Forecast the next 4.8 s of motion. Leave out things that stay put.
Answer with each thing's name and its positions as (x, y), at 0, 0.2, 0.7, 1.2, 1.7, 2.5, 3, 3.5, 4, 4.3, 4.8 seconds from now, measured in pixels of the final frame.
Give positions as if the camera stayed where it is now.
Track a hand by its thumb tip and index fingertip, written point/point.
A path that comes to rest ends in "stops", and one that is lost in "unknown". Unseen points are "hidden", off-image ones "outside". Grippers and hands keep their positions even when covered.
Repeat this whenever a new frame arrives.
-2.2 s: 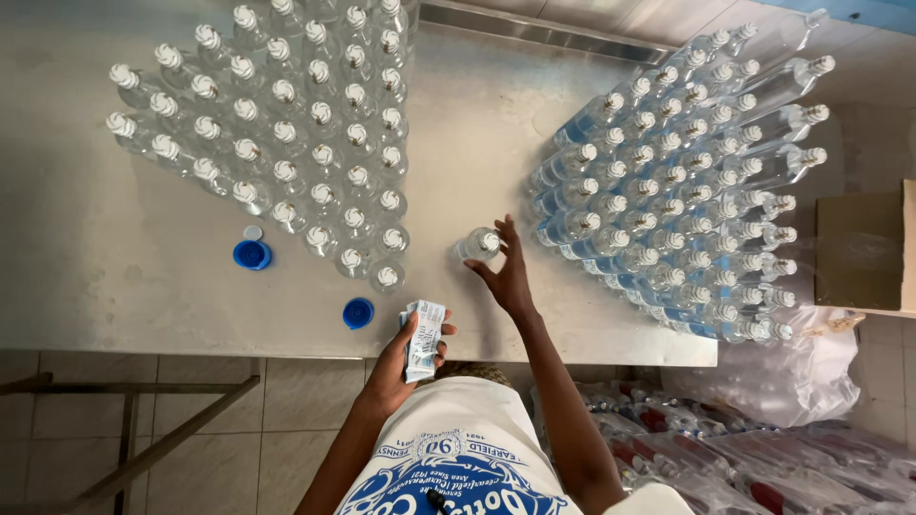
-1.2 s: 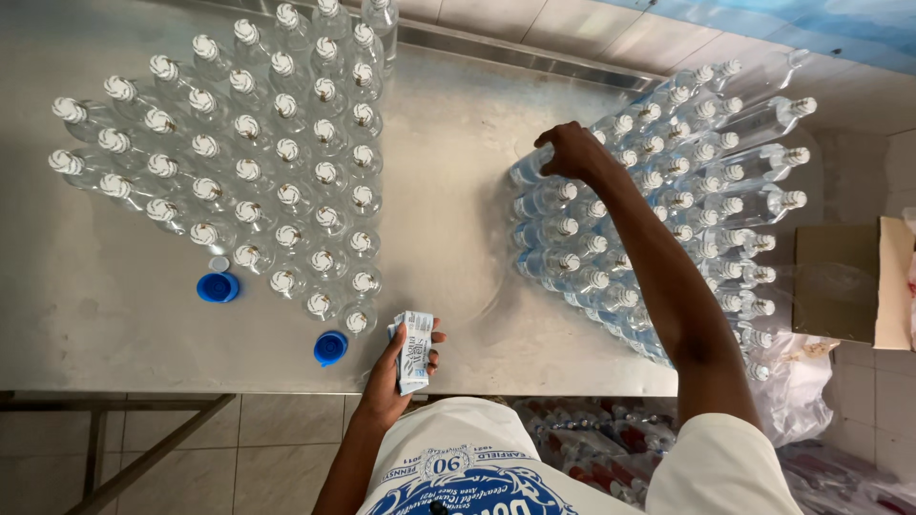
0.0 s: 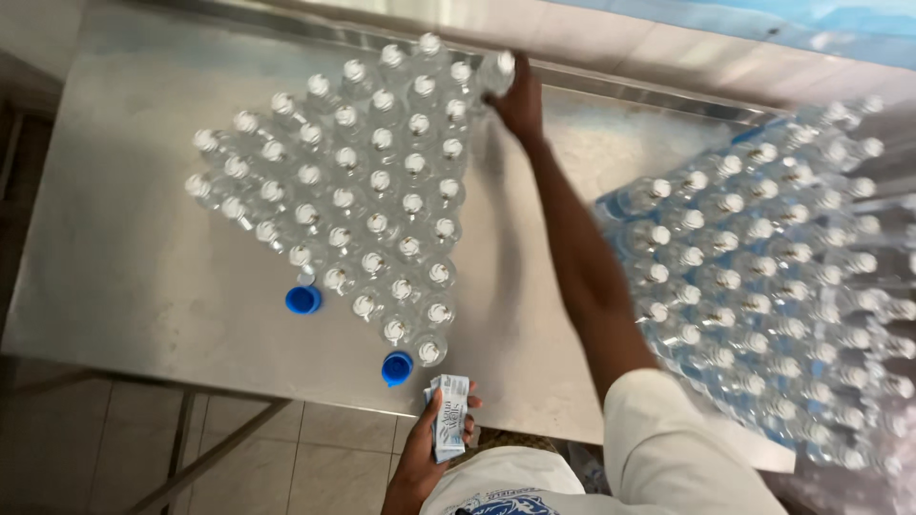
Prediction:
stack of label sleeves: (449, 416) (458, 407) (479, 422) (485, 438) (472, 420) (471, 411) (459, 411) (456, 413) (467, 408) (463, 406) (457, 415)
clear bottle with white cap: (494, 74) (522, 197) (528, 331) (530, 346) (530, 346) (530, 338) (525, 324) (524, 325) (548, 313) (587, 291) (598, 293)
blue and white label sleeve: hidden hidden hidden hidden (516, 376) (528, 335) (519, 322) (513, 324) (538, 312) (580, 290) (582, 293)
left hand: (439, 391)/(471, 385) (450, 382)/(483, 380) (480, 396)/(510, 401) (490, 414)/(512, 420) (469, 394)/(505, 395) (465, 381)/(500, 385) (451, 384)/(487, 384) (450, 385)/(485, 385) (461, 379)/(496, 381) (454, 378)/(491, 378) (448, 389)/(486, 388)
right hand: (479, 94)/(513, 49) (505, 209)/(538, 175) (510, 345)/(543, 310) (505, 418)/(510, 398) (539, 375)/(542, 361) (519, 353)/(560, 304) (505, 341)/(539, 300) (500, 346)/(541, 299) (552, 324)/(550, 290) (600, 304)/(595, 275) (499, 336)/(497, 304)

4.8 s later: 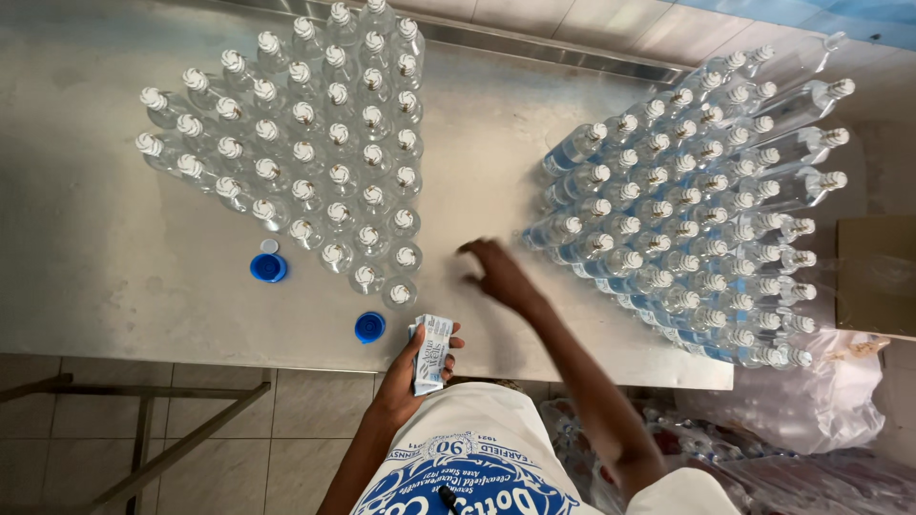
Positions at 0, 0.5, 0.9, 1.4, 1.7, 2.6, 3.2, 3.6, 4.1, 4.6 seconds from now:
stack of label sleeves: (431, 353) (427, 367) (445, 359) (445, 373) (436, 368) (435, 350) (429, 355) (419, 360) (419, 362) (424, 354)
clear bottle with white cap: (399, 293) (426, 300) (479, 297) (480, 297) (480, 297) (480, 297) (476, 295) (477, 292) (478, 294) (481, 269)
blue and white label sleeve: hidden hidden hidden (452, 367) (451, 357) (485, 298) (474, 296) (469, 292) (469, 293) (475, 271)
left hand: (421, 328)/(456, 328) (419, 341)/(455, 339) (445, 331)/(475, 339) (451, 345)/(476, 356) (442, 339)/(469, 352) (432, 323)/(462, 329) (422, 329)/(454, 333) (413, 334)/(445, 334) (412, 335)/(444, 336) (413, 327)/(448, 326)
right hand: (466, 282)/(461, 251) (412, 313)/(436, 280) (460, 309)/(492, 277) (464, 356)/(466, 332) (471, 340)/(467, 325) (486, 317)/(508, 279) (462, 314)/(505, 259) (457, 311)/(482, 266) (456, 313)/(510, 259) (493, 275)/(487, 245)

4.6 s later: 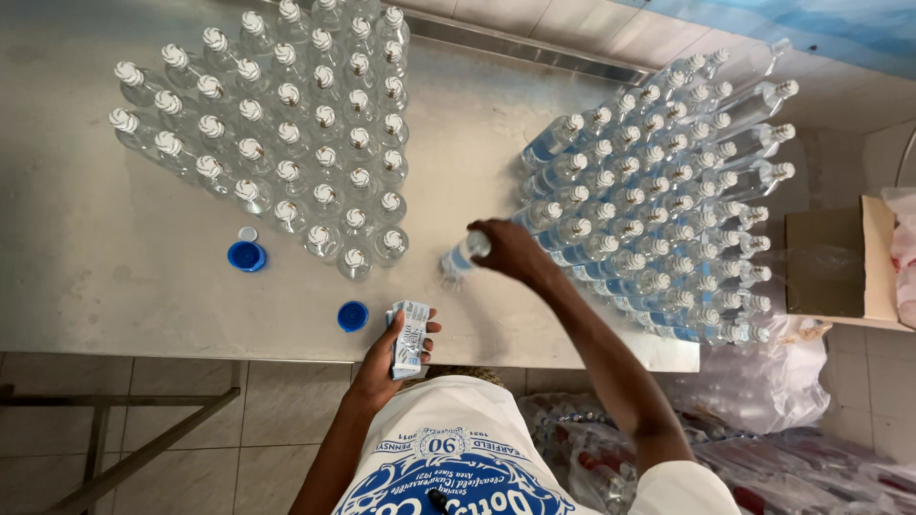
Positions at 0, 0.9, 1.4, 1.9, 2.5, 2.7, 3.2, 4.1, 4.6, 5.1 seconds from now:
stack of label sleeves: (409, 339) (407, 331) (388, 343) (384, 342) (399, 343) (418, 334) (429, 347) (419, 329) (413, 331) (405, 337)
clear bottle with white cap: (465, 253) (507, 195) (534, 187) stops
clear bottle with white cap: (391, 242) (391, 242) (391, 242) (391, 242) (431, 257) (464, 264) stops
blue and white label sleeve: (458, 259) hidden hidden (520, 196) stops
blue and white label sleeve: hidden hidden hidden hidden hidden hidden (438, 339) (470, 263) (468, 261) (459, 264)
left hand: (399, 311)/(432, 312) (395, 305)/(428, 305) (374, 318)/(407, 315) (371, 317)/(405, 315) (391, 315)/(425, 318) (413, 307)/(444, 312) (434, 321)/(459, 331) (415, 301)/(445, 305) (407, 302)/(438, 307) (397, 310)/(428, 313)
right hand: (475, 262)/(469, 233) (502, 197)/(496, 174) (489, 219)/(499, 193) (447, 247)/(435, 207) (414, 274)/(437, 245) (445, 279)/(472, 253) (453, 333)/(453, 307) (486, 255)/(485, 246) (465, 283)/(488, 253) (448, 280)/(477, 240)

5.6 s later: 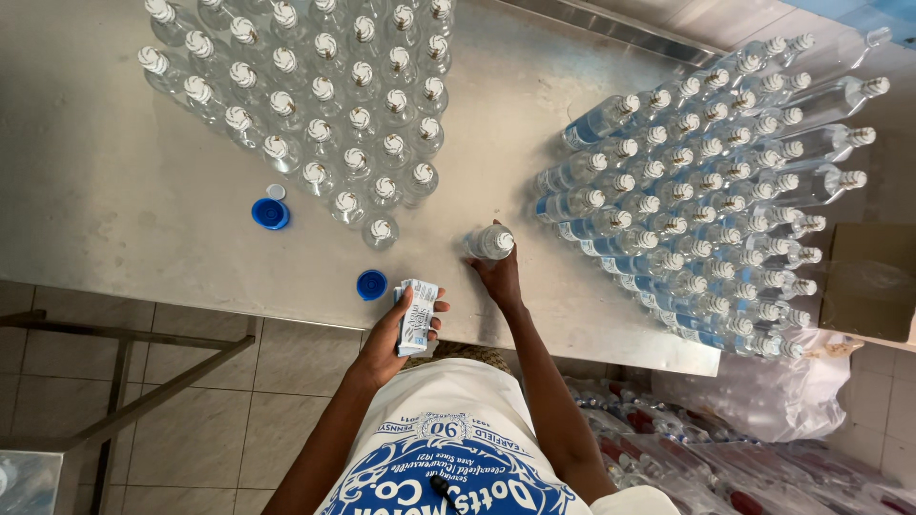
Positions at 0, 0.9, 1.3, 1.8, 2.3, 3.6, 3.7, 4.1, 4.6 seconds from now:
stack of label sleeves: (417, 316) (420, 308) (424, 301) (407, 312) (422, 318) (467, 334) (467, 328) (461, 332) (468, 335)
clear bottle with white cap: (490, 242) (560, 132) (566, 142) (581, 135) stops
clear bottle with white cap: (421, 177) (421, 177) (421, 177) (421, 177) (487, 239) (496, 249) stops
blue and white label sleeve: (479, 243) (552, 138) (559, 146) stops
blue and white label sleeve: hidden hidden hidden hidden hidden (488, 312) (501, 283) (504, 250) (507, 253)
left hand: (409, 288)/(441, 291) (411, 281)/(443, 280) (416, 272)/(447, 274) (398, 285)/(431, 285) (416, 285)/(453, 293) (465, 301)/(496, 310) (458, 296)/(492, 300) (450, 305)/(483, 300) (456, 309)/(488, 301)
right hand: (465, 258)/(499, 222) (562, 141)/(562, 108) (578, 149)/(572, 121) (412, 217)/(426, 164) (466, 253)/(499, 226) (507, 294)/(505, 281) (516, 271)/(513, 259) (522, 249)/(518, 237) (526, 249)/(526, 225)

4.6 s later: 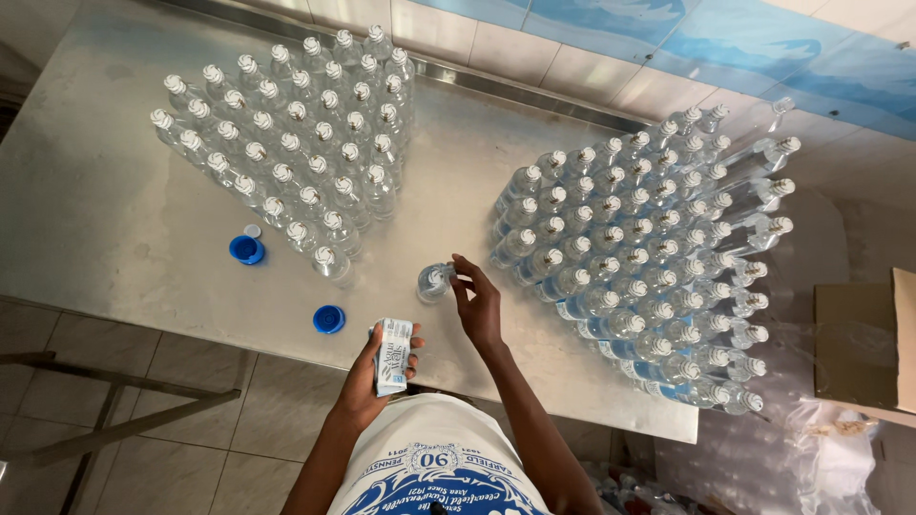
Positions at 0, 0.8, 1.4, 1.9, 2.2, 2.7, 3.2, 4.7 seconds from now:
stack of label sleeves: (392, 356) (386, 367) (363, 370) (330, 353) (297, 342) (288, 328) (309, 323) (326, 333)
clear bottle with white cap: (435, 282) (436, 281) (434, 285) (440, 284) (427, 279) (449, 262) (477, 234) (486, 227)
blue and white label sleeve: (437, 280) (435, 281) (430, 288) (434, 288) (421, 282) (444, 267) (474, 237) (477, 234)
left hand: (378, 327)/(417, 326) (370, 337)/(410, 333) (342, 341)/(384, 337) (312, 321)/(358, 324) (284, 309)/(328, 313) (282, 296)/(325, 309) (302, 292)/(345, 303) (333, 305)/(364, 328)
right hand: (454, 277)/(454, 255) (431, 298)/(442, 260) (425, 304)/(443, 267) (422, 304)/(447, 270) (415, 291)/(448, 267) (453, 261)/(470, 236) (502, 237)/(490, 220) (340, 315)/(354, 290)

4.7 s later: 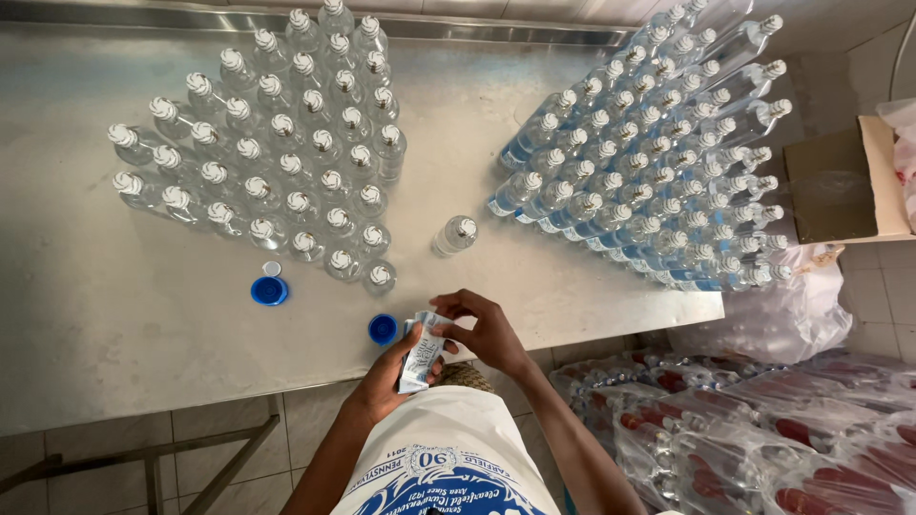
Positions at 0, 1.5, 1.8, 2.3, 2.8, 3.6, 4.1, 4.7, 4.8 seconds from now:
stack of label sleeves: (421, 352) (421, 327) (416, 327) stops
clear bottle with white cap: (455, 236) (455, 236) (455, 236) (458, 233) (458, 240) (449, 236) (489, 161) (502, 158) (504, 157)
blue and white label sleeve: (425, 343) (462, 235) (461, 229) (457, 233) (452, 241) (444, 239) (483, 167) (491, 167) (493, 167)
left hand: (420, 324)/(451, 333) (411, 299)/(444, 301) (406, 298)/(440, 300) (404, 301)/(437, 303) (396, 310)/(430, 309) (397, 306)/(432, 305) stops
right hand: (432, 331)/(434, 302) (478, 227)/(478, 216) (465, 252)/(483, 203) (461, 252)/(482, 199) (448, 258)/(463, 213) (456, 253)/(448, 222) (499, 166)/(489, 144) (462, 166)/(455, 132) (414, 179)/(412, 130)

